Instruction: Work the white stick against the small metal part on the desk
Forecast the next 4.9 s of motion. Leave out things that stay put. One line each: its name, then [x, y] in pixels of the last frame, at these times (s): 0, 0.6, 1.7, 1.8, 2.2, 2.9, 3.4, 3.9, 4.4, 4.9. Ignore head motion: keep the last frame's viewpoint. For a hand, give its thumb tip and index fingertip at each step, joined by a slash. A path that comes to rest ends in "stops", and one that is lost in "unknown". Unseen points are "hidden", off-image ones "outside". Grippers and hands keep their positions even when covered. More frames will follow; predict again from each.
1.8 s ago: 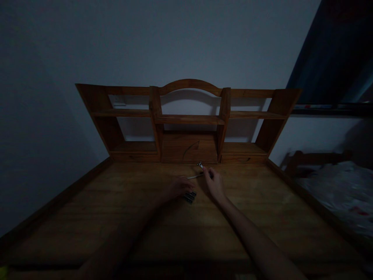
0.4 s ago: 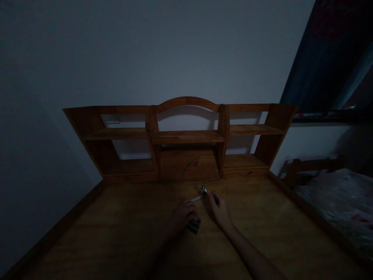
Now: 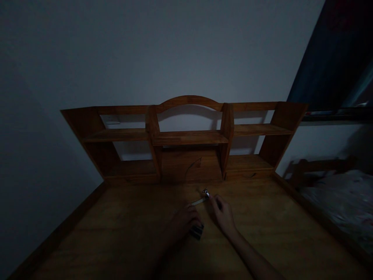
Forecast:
metal razor handle: [212, 198] [210, 197] [211, 199] [212, 199] [211, 201] [212, 199] [216, 192] [211, 206] stops
dark razor blade cartridge: [201, 226] [201, 226] [201, 226] [201, 226] [201, 226] [198, 215] [200, 202] [201, 204] stops
left hand: [202, 221]/[202, 224] [200, 222]/[200, 224] [203, 222]/[199, 217] [202, 222]/[199, 218] [194, 237]/[197, 234] [198, 218]/[195, 215] [200, 200]/[199, 204] [201, 203]/[200, 208] stops
right hand: [212, 197]/[212, 206] [210, 196]/[211, 205] [211, 198]/[212, 207] [211, 198]/[212, 207] [210, 199]/[211, 208] [212, 197]/[212, 206] [217, 193]/[215, 199] [209, 207]/[212, 214] stops

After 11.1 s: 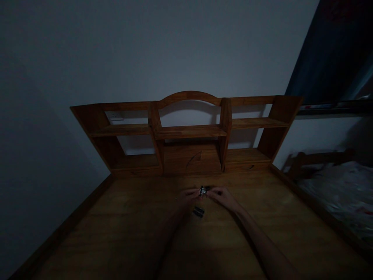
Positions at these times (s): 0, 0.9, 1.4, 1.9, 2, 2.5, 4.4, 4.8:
metal razor handle: [209, 192] [208, 190] [209, 192] [208, 190] [208, 190] [209, 190] [211, 201] [250, 199]
dark razor blade cartridge: [202, 191] [201, 190] [202, 190] [201, 189] [201, 189] [201, 189] [204, 199] [240, 190]
left hand: [201, 191]/[202, 191] [201, 191]/[203, 191] [201, 190]/[202, 190] [200, 189]/[202, 189] [200, 189]/[202, 189] [200, 190]/[202, 189] [207, 198]/[205, 189] [202, 223]/[204, 202]
right hand: [208, 193]/[208, 198] [208, 190]/[209, 198] [208, 191]/[208, 197] [208, 191]/[207, 196] [208, 190]/[207, 196] [208, 191]/[208, 197] [211, 204]/[206, 202] [246, 202]/[242, 196]

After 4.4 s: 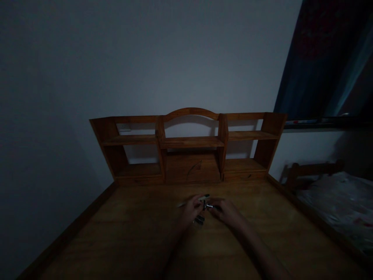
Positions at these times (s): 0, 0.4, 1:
metal razor handle: [212, 207] [247, 204] [265, 234]
dark razor blade cartridge: [205, 205] [238, 196] [261, 211]
left hand: [207, 204]/[205, 195] [203, 228]/[204, 209] [199, 229]/[201, 210]
right hand: [211, 209]/[207, 208] [244, 207]/[240, 202] [263, 222]/[262, 222]

